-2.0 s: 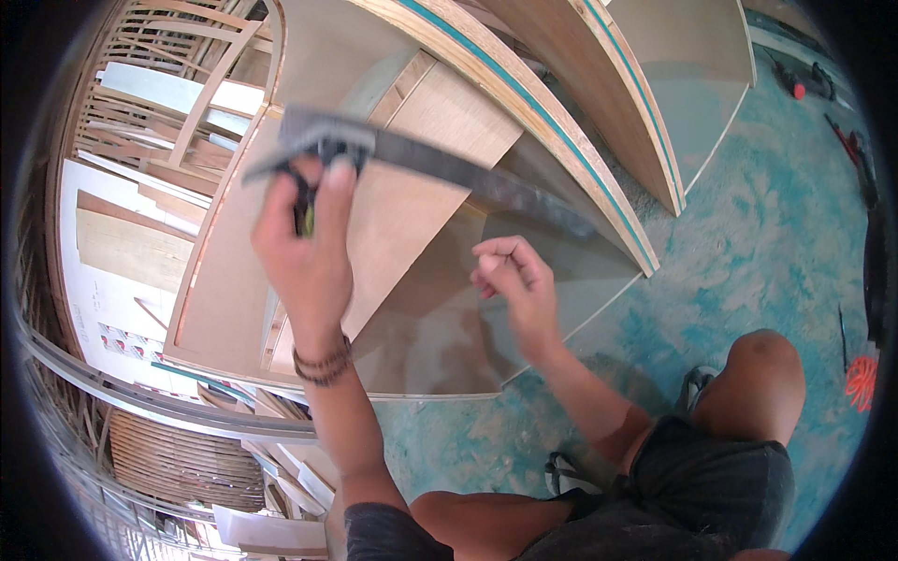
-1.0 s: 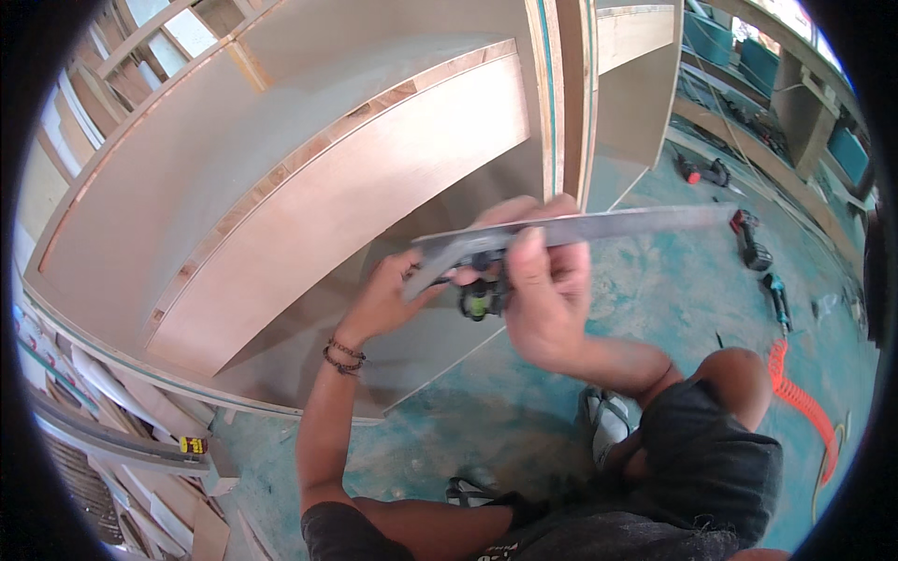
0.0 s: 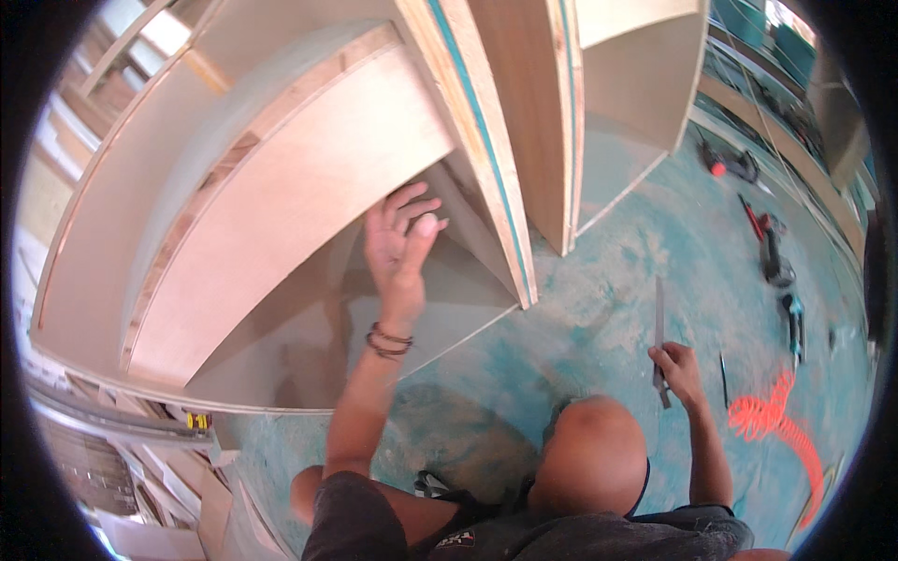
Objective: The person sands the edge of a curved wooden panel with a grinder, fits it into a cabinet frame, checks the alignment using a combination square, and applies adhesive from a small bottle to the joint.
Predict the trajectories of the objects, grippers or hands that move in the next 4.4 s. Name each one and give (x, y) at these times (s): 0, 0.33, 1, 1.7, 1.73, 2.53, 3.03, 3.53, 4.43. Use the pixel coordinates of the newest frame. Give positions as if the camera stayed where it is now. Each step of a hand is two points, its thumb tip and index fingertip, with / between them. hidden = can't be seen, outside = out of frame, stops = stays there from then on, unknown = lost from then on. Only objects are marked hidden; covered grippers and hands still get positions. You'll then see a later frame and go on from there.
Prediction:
combination square: (659, 351) (668, 335) (620, 284) (377, 63) (382, 63) (340, 84) (357, 75) (371, 63) (381, 57)
curved plywood panel: (288, 203) (288, 203) (288, 203) (295, 240) (294, 241) (293, 228) (295, 225) (295, 220) (305, 213)
left hand: (423, 217)/(398, 177) (554, 293)/(543, 263) (635, 311)/(619, 298) (365, 183)/(353, 162) (361, 182)/(351, 162) (376, 153)/(382, 132) (401, 143)/(411, 119) (397, 156)/(404, 126) (441, 158)/(438, 135)
right hand: (651, 353)/(657, 363) (694, 375)/(672, 338) (655, 252)/(658, 197) outside outside (263, 36)/(300, 10) (276, 30)/(320, 4) (306, 27)/outside (320, 19)/outside

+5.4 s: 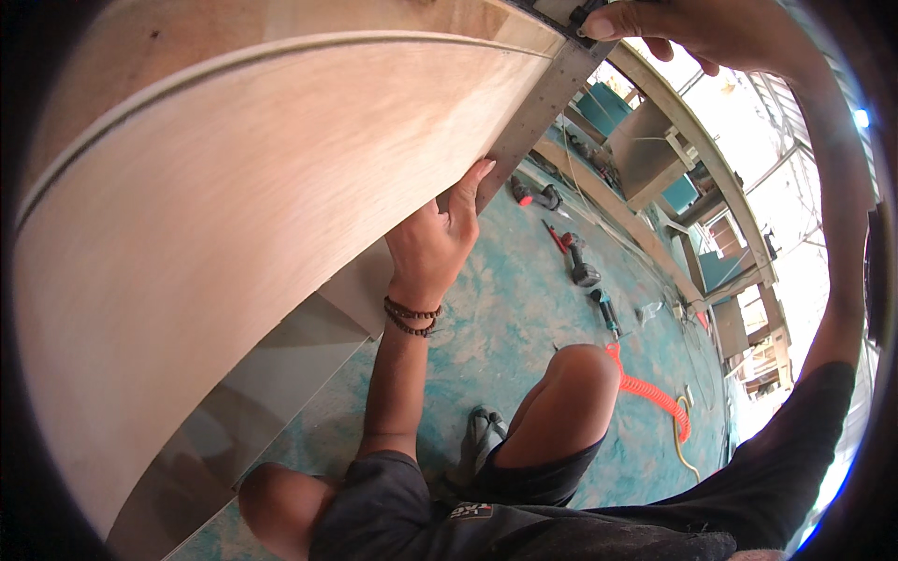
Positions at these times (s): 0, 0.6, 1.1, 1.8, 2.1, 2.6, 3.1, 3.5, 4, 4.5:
combination square: (550, 81) (560, 86) (562, 81) (564, 82) (559, 69) (550, 85) (538, 102) (547, 53) stops
curved plywood panel: (253, 189) (255, 207) (243, 209) (262, 229) (255, 209) (218, 223) (204, 222) (204, 222) (234, 182) (241, 171)
left hand: (490, 167)/(467, 151) (490, 163)/(464, 145) (483, 163)/(462, 154) (499, 174)/(475, 154) (493, 164)/(464, 146) (469, 173)/(433, 138) (452, 255)/(422, 253) (418, 224)/(563, 47) (421, 165)/(547, 11) (413, 161)/(538, 17)
right hand: (592, 42)/outside (598, 43)/outside (607, 41)/outside (598, 38)/outside (591, 36)/outside (603, 35)/outside (589, 37)/outside (601, 189)/(594, 182) (425, 164)/(359, 152) (423, 172)/(375, 157)

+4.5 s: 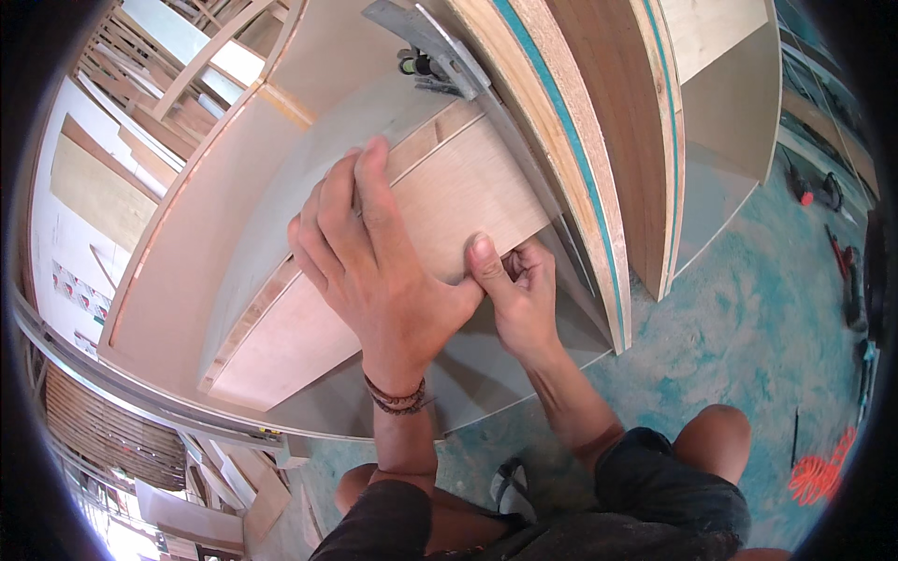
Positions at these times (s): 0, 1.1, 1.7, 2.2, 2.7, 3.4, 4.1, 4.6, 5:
combination square: (474, 91) (538, 137) (497, 159) (512, 177) (504, 166) (722, 377) (705, 354) (700, 341) (703, 350)
curved plywood panel: (386, 252) (424, 284) (431, 290) (420, 285) (426, 265) (431, 254) (424, 250) (411, 246) (414, 253)
left hand: (464, 237)/(384, 134) (570, 283)/(535, 266) (560, 255)/(540, 217) (530, 263)/(537, 221) (539, 251)/(539, 210) (650, 376)/(659, 346) (531, 262)/(542, 228) (525, 257)/(539, 223) (531, 263)/(547, 232)
right hand: (473, 244)/(462, 229) (516, 26)/outside (474, 53)/outside (473, 53)/outside (487, 56)/(461, 2) (712, 408)/(724, 357) (711, 313)/(746, 341) (708, 306)/(740, 344) (711, 301)/(745, 346)

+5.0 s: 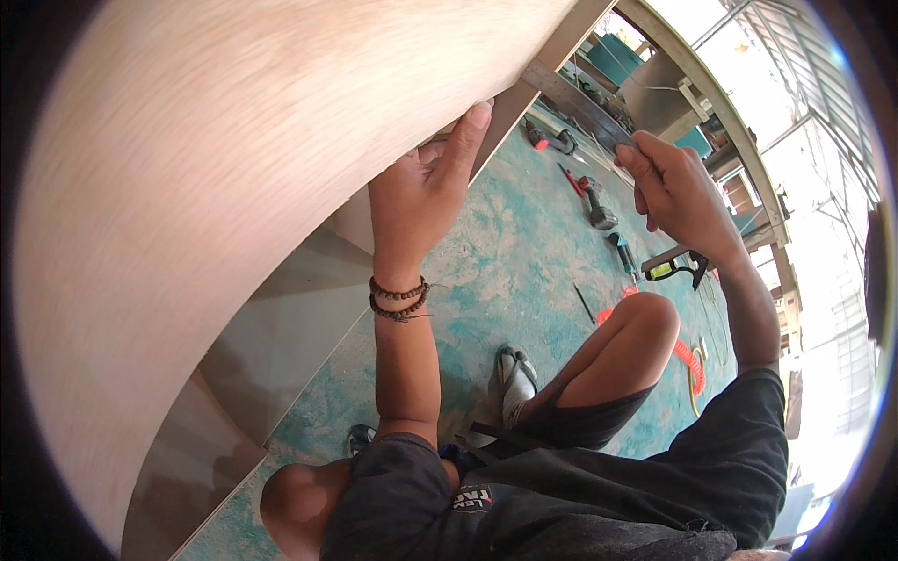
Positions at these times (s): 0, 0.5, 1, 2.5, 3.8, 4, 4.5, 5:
combination square: (631, 175) (631, 171) (693, 124) (699, 114) (694, 118) (673, 153) (625, 163) (621, 164)
curved plywood panel: (224, 140) (225, 140) (246, 140) (249, 130) (248, 124) (239, 123) (221, 118) (238, 131)
left hand: (484, 113)/(472, 96) (478, 113)/(464, 93) (469, 112)/(453, 97) (477, 113)/(460, 101) (481, 107)/(461, 95) (489, 99)/(460, 80) (499, 92)/(470, 75) (512, 94)/(473, 74)
right hand: (624, 149)/(638, 179) (623, 147)/(631, 175) (687, 82)/(696, 128) (686, 71)/(697, 122) (681, 81)/(692, 124) (653, 121)/(669, 153) (613, 139)/(627, 163) (612, 140)/(624, 162)

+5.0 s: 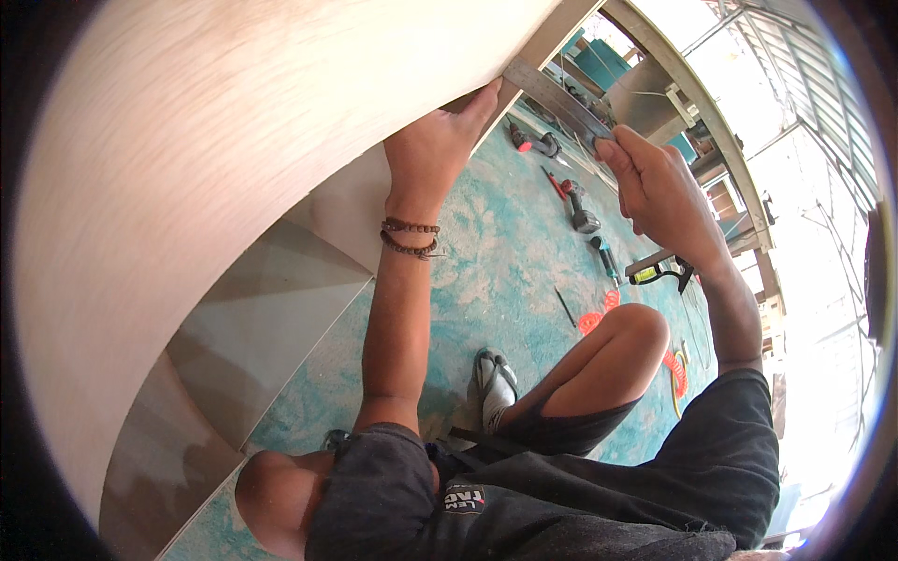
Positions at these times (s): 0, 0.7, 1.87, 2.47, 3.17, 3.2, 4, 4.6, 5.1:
combination square: (612, 168) (613, 169) (580, 128) (569, 119) (572, 115) (571, 119) (580, 235) (578, 236) (565, 230)
curved plywood panel: (217, 119) (212, 118) (248, 85) (268, 77) (261, 75) (263, 80) (289, 57) stops
left hand: (502, 92)/(463, 70) (505, 91)/(467, 69) (497, 77)/(490, 66) (504, 75)/(500, 62) (509, 71)/(501, 58) (507, 72)/(497, 59) (580, 260)/(572, 228) (484, 105)/(480, 96) (625, 347)/(617, 288)
right hand: (604, 143)/(615, 167) (602, 143)/(615, 170) (530, 80)/(543, 73) (512, 78)/(538, 76) (512, 80)/(540, 74) (512, 80)/(540, 73) (596, 146)/(587, 162) (584, 146)/(564, 157) (552, 160)/(548, 174)

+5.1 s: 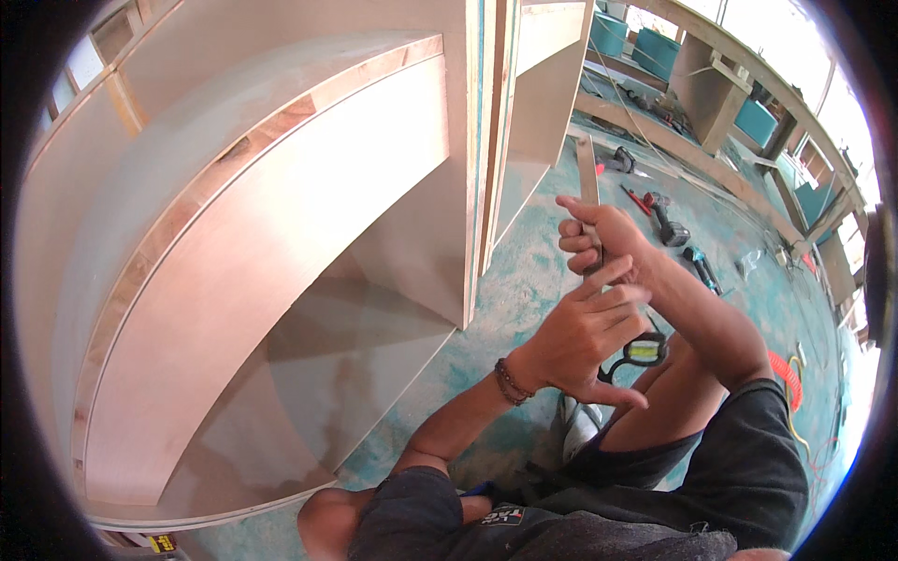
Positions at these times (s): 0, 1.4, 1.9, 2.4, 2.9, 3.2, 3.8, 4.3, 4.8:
combination square: (598, 266) (469, 75) (464, 67) (457, 56) (463, 63) (465, 63) (466, 84) (462, 68) (459, 77)
curved plywood panel: (260, 238) (233, 294) (246, 288) (249, 271) (271, 273) (289, 268) (280, 262) (270, 267) (271, 265)
left hand: (646, 391)/(640, 325) (412, 197)/(361, 184) (429, 169)/(407, 149) (444, 153)/(434, 139) (464, 149)/(434, 131) (463, 161)/(446, 133) (460, 195)/(449, 174) (469, 164)/(443, 142) (461, 162)/(443, 143)
right hand: (567, 198)/(570, 212) (453, 15)/outside (454, 12)/outside (451, 7)/outside (451, 12)/outside (452, 14)/outside (451, 9)/outside (450, 12)/outside (444, 13)/outside

